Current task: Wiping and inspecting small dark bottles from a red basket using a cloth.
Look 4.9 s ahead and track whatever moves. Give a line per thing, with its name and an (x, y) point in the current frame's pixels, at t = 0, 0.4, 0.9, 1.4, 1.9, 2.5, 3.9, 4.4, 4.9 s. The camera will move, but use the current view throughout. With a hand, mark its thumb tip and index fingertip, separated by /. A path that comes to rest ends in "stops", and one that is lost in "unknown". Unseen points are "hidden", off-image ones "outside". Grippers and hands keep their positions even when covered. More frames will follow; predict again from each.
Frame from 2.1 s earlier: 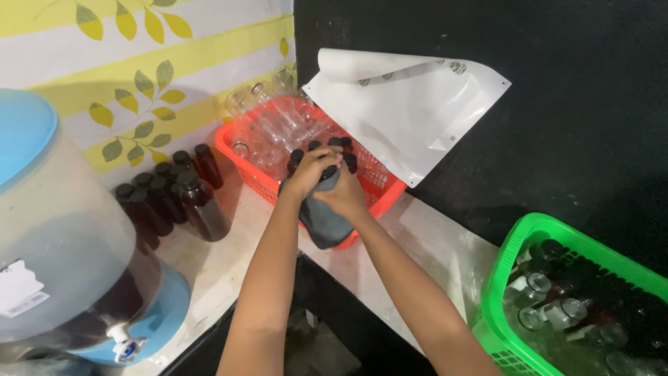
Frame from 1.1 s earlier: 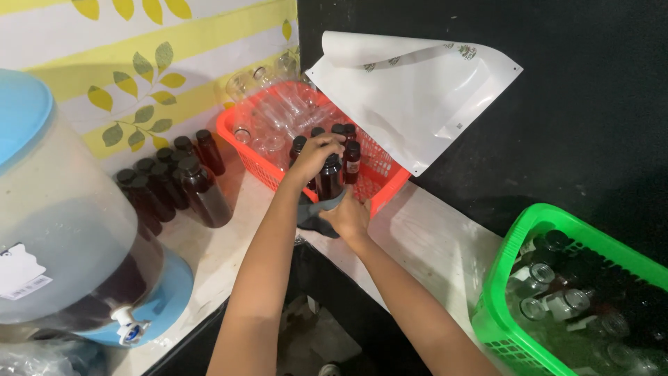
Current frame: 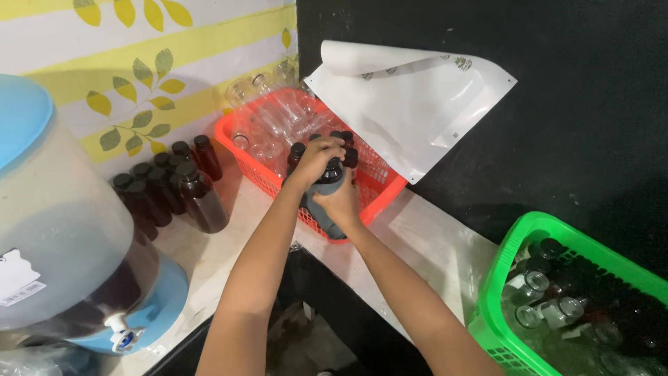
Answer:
dark grey cloth: (324, 210) (315, 219) (325, 212) (332, 210) (326, 205) (324, 198) (314, 207) (306, 209) (309, 215)
right hand: (313, 193)/(338, 169) (314, 217)/(344, 193) (313, 188)/(339, 165) (318, 185)/(320, 168) (318, 178)/(326, 155) (331, 172)/(337, 158) (307, 185)/(326, 166) (310, 201)/(334, 185) (312, 210)/(343, 191)

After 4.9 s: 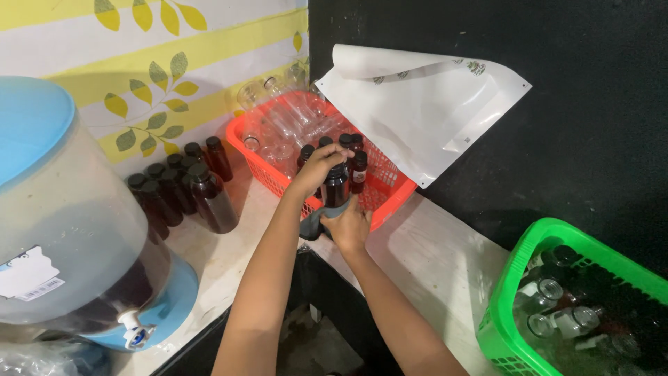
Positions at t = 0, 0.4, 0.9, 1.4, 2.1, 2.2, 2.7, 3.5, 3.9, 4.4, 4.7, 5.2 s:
dark grey cloth: (316, 221) (320, 222) (328, 218) (328, 219) (326, 218) (325, 215) (330, 215) (328, 224) (336, 217) (327, 214) (325, 216) (334, 225)
left hand: (348, 155)/(351, 159) (347, 156)/(357, 147) (345, 154)/(353, 147) (348, 165)/(341, 161) (341, 175)/(345, 167) (334, 148)/(346, 155) (350, 157)/(357, 158) (353, 154)/(361, 154) (353, 154)/(360, 155) (351, 156)/(356, 166) (334, 138)/(357, 162) (351, 154)/(360, 166)
right hand: (319, 216)/(352, 197) (321, 216)/(348, 196) (319, 189)/(339, 164) (314, 190)/(340, 170) (312, 196)/(327, 165) (313, 197)/(333, 172) (323, 193)/(344, 170) (326, 214)/(350, 195) (327, 192)/(350, 165) (323, 197)/(352, 177) (324, 209)/(349, 193) (325, 198)/(345, 171)

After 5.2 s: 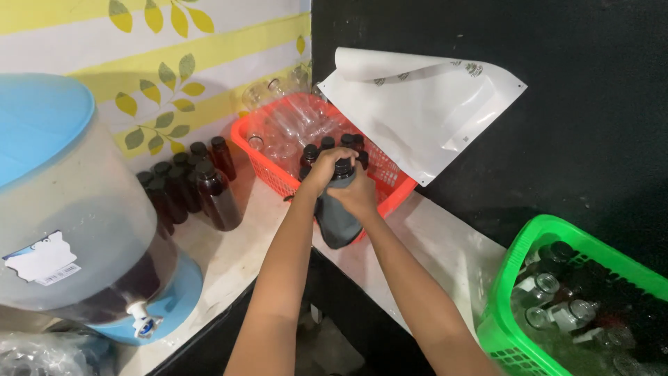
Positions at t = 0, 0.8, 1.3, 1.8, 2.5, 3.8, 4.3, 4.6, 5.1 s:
left hand: (353, 149)/(360, 161) (358, 160)/(350, 156) (346, 172)/(352, 166) (352, 166)/(348, 159) (356, 159)/(355, 156) (357, 150)/(356, 153) (354, 158)/(351, 157) (358, 153)/(359, 154) (352, 146)/(348, 154)
right hand: (327, 192)/(347, 166) (332, 181)/(352, 167) (325, 197)/(332, 179) (321, 201)/(344, 175) (321, 212)/(346, 193) (330, 206)/(352, 176) (329, 203)/(346, 171) (332, 216)/(348, 186) (328, 193)/(349, 164)

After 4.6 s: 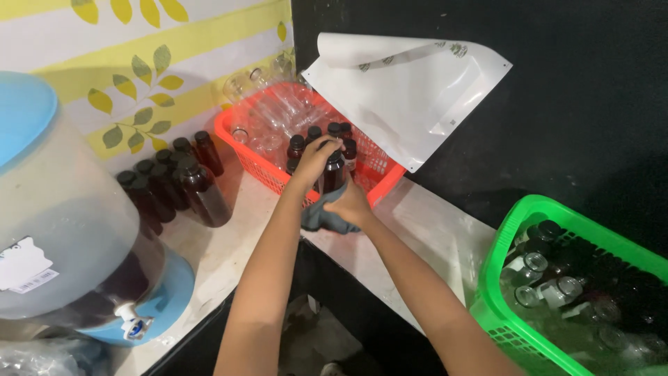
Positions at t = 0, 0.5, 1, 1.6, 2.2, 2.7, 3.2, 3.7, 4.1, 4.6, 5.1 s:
dark grey cloth: (325, 214) (335, 210) (328, 208) (331, 202) (324, 204) (329, 209) (328, 203) (319, 209) (328, 215) (325, 201) (321, 203)
left hand: (343, 140)/(345, 142) (337, 134)/(334, 142) (340, 127)/(339, 129) (341, 138)/(343, 138) (340, 135)/(343, 135) (341, 134)/(342, 134) (336, 139)/(340, 142) (336, 139)/(339, 145) (339, 140)/(339, 141) (342, 137)/(345, 136) (336, 138)/(341, 145)
right hand: (321, 206)/(336, 175) (316, 183)/(335, 153) (320, 199)/(334, 166) (318, 180)/(328, 148) (315, 191)/(336, 165) (316, 196)/(337, 173) (308, 177)/(332, 153) (314, 200)/(336, 179) (310, 198)/(338, 170) (307, 172)/(333, 150) (316, 192)/(339, 166)

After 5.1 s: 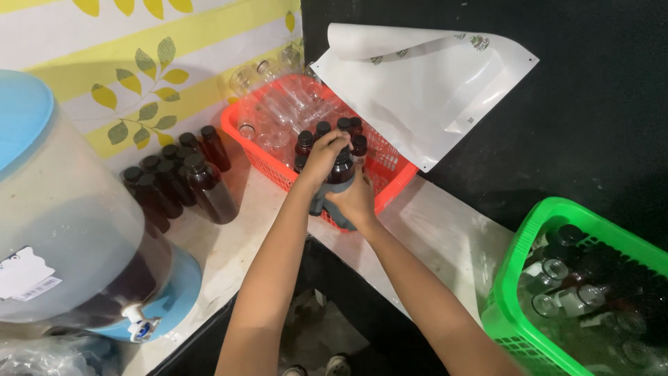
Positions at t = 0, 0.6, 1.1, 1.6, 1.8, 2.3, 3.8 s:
dark grey cloth: (330, 205) (338, 218) (340, 212) (332, 208) (334, 205) (333, 203) (344, 207)
left hand: (348, 137)/(353, 145) (345, 137)/(352, 146) (351, 134)/(352, 139) (345, 135)/(350, 145) (349, 135)/(351, 136) (350, 135)/(347, 131) (343, 137)/(346, 149)
right hand: (326, 194)/(350, 166) (327, 206)/(348, 175) (317, 176)/(351, 127) (325, 200)/(340, 180) (326, 193)/(340, 164) (315, 169)/(334, 147) (320, 176)/(335, 141)

